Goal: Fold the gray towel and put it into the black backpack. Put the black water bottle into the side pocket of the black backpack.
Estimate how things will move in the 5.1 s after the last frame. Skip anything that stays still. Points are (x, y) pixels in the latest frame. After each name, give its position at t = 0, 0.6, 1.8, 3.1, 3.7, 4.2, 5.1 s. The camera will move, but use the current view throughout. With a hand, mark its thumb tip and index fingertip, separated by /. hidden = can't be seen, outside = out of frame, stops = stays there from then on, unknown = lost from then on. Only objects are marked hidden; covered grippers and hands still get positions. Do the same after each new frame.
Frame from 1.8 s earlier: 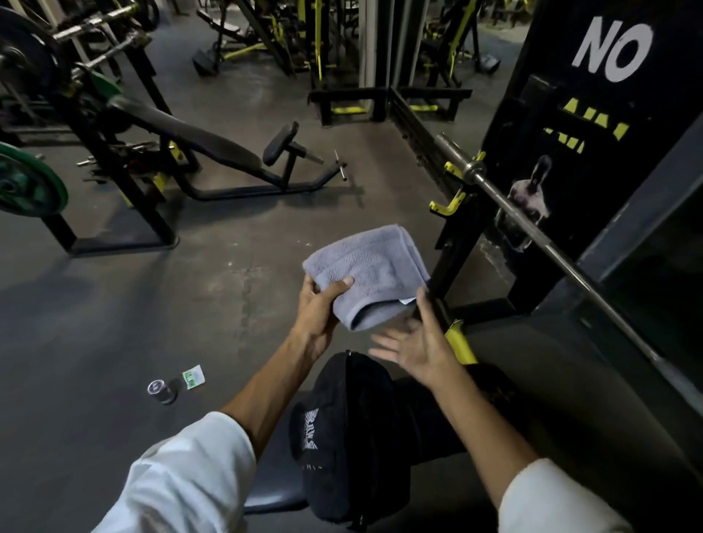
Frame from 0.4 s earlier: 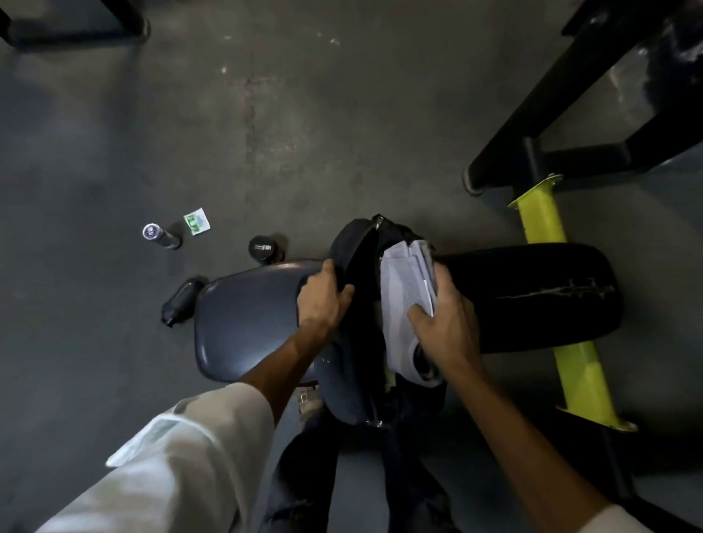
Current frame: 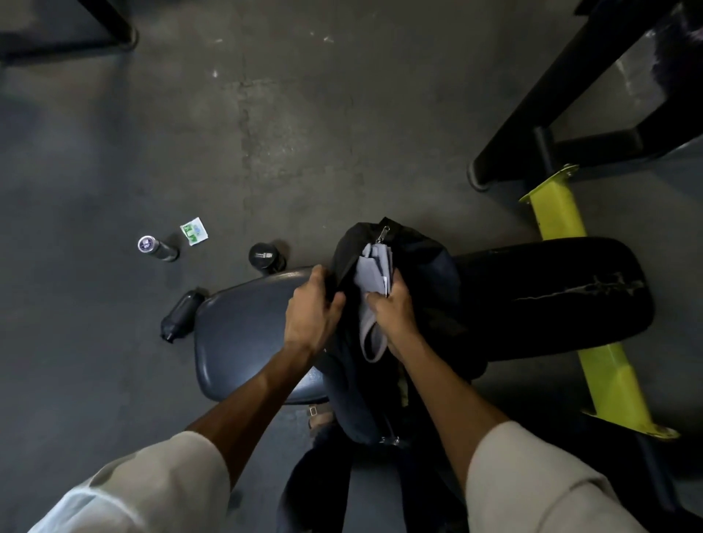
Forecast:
gray towel: (373, 288) (396, 285) (391, 261) hidden hidden hidden hidden
black backpack: (390, 330) (387, 329) (390, 326) (395, 311) stops
black water bottle: (181, 315) (181, 315) (181, 315) (181, 315) (181, 315) (181, 315) (118, 316)
left hand: (340, 294)/(329, 287) (357, 291)/(345, 273) (356, 287)/(346, 274) (28, 463)/(26, 463) outside (99, 352)/(100, 354) (100, 342)/(102, 318)
right hand: (368, 298)/(380, 269) (397, 312)/(421, 289) (381, 304)/(380, 288) (105, 429)/(116, 409) (33, 386)/(41, 378) (150, 349)/(144, 337) (107, 334)/(116, 304)

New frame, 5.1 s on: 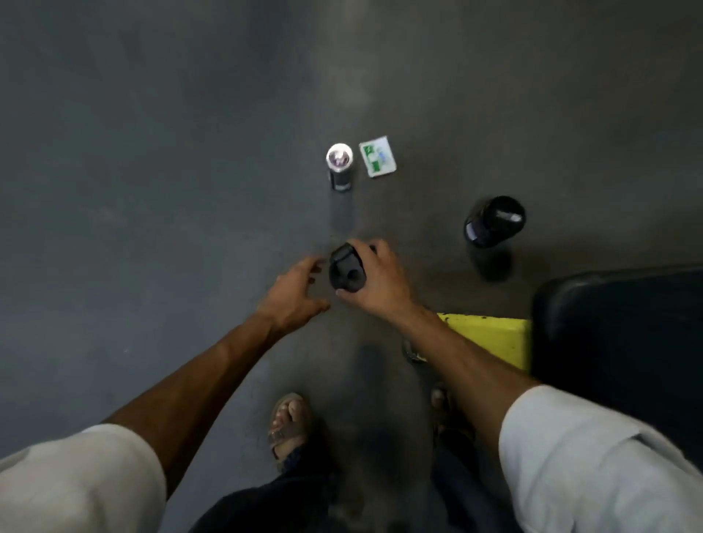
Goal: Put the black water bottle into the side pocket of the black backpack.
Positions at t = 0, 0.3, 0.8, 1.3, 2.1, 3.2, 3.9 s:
black water bottle: (350, 267) (604, 301) hidden hidden outside outside outside
left hand: (328, 306)/(321, 265) (609, 498)/(577, 240) unknown
right hand: (337, 295)/(350, 247) (665, 417)/(681, 216) unknown

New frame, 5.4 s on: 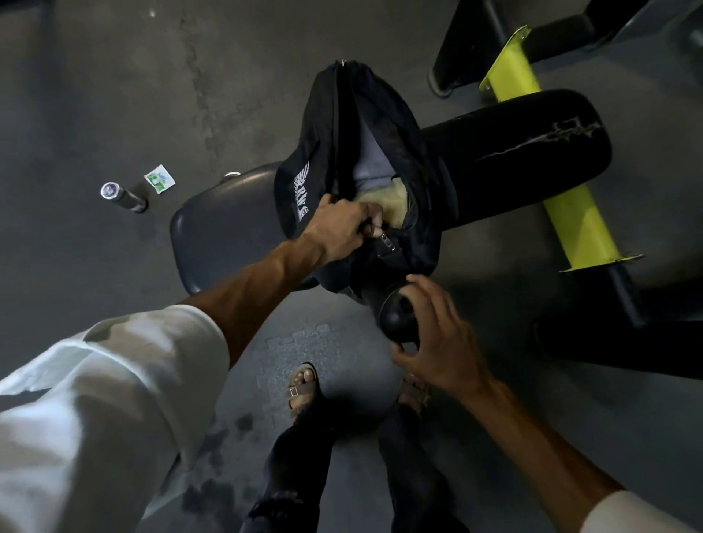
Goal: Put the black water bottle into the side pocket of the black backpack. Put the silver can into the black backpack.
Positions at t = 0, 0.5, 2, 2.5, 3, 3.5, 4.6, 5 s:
black water bottle: (395, 310) (384, 288) (368, 286) (378, 291) hidden hidden hidden hidden
left hand: (368, 228)/(377, 225) (352, 275)/(345, 270) (357, 305)/(362, 307) (359, 307)/(364, 310) (289, 300)/(286, 307) outside outside (60, 201)/(63, 207)
right hand: (392, 346)/(403, 286) (372, 315)/(394, 255) (385, 303)/(378, 258) (386, 315)/(392, 271) (339, 312)/(344, 273) outside (31, 184)/(39, 179) (100, 201)/(101, 181)

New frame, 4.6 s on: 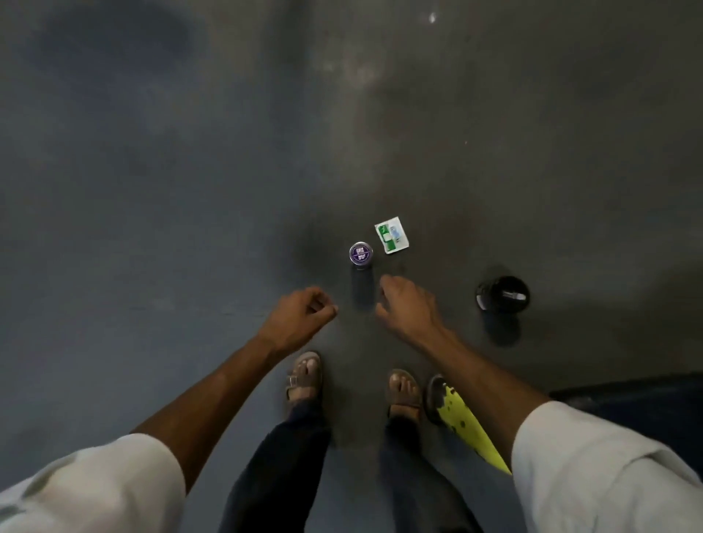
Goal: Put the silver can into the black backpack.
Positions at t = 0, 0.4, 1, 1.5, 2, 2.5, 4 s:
silver can with purple top: (361, 255) (357, 256) (393, 284) outside outside outside hidden
left hand: (335, 306)/(331, 308) (331, 275)/(327, 278) (358, 279)/(353, 281) outside outside outside outside
right hand: (379, 303)/(385, 295) (354, 270)/(360, 244) (379, 293)/(404, 267) outside unknown

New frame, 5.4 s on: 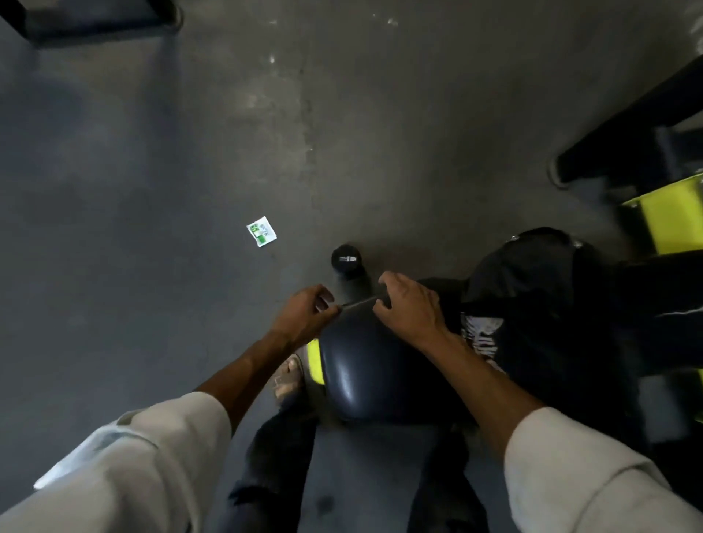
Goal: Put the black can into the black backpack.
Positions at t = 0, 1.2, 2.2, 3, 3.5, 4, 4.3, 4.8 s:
black backpack: (544, 324) hidden (554, 356) (547, 368) (536, 370) (550, 358) (543, 351) (543, 351)
black can: (347, 260) (335, 251) (668, 390) (672, 378) (605, 327) (618, 326) (627, 325) (627, 325)
left hand: (338, 309)/(332, 305) (307, 257)/(305, 258) (625, 313)/(629, 313) (666, 298)/(655, 290) (666, 292)/(669, 290) (613, 316)/(627, 302) (541, 376)/(533, 354) (198, 385)/(199, 372)
right hand: (378, 302)/(383, 288) (324, 264)/(342, 236) (682, 423)/outside (685, 429)/outside (632, 347)/(647, 300) (628, 366)/(641, 334) (609, 396)/(618, 359) (263, 390)/(282, 354)

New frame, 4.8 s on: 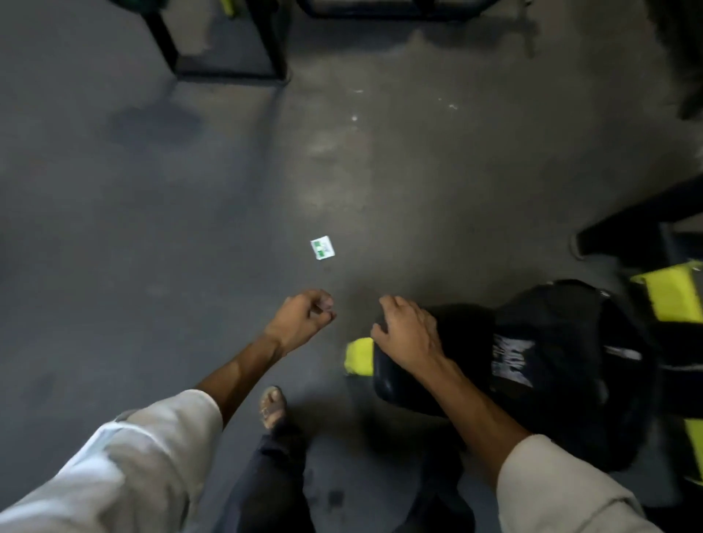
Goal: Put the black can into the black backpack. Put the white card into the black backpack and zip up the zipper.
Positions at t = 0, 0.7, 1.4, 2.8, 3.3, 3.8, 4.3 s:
black backpack: (571, 368) (571, 368) (571, 368) (571, 368) (571, 368) (571, 368) (556, 370)
white and green card: (322, 247) (322, 247) (318, 244) (310, 240) (413, 176) (537, 261) (551, 282)
left hand: (333, 315)/(330, 310) (237, 226)/(238, 230) (302, 225)/(303, 228) (299, 212)/(301, 211) (388, 145)/(389, 145) (518, 211)/(523, 209) (559, 264)/(573, 268)
right hand: (374, 325)/(384, 308) (288, 239)/(297, 239) (319, 242)/(329, 240) (307, 233)/(312, 234) (400, 150)/(406, 163) (536, 240)/(545, 244) (558, 269)/(563, 279)

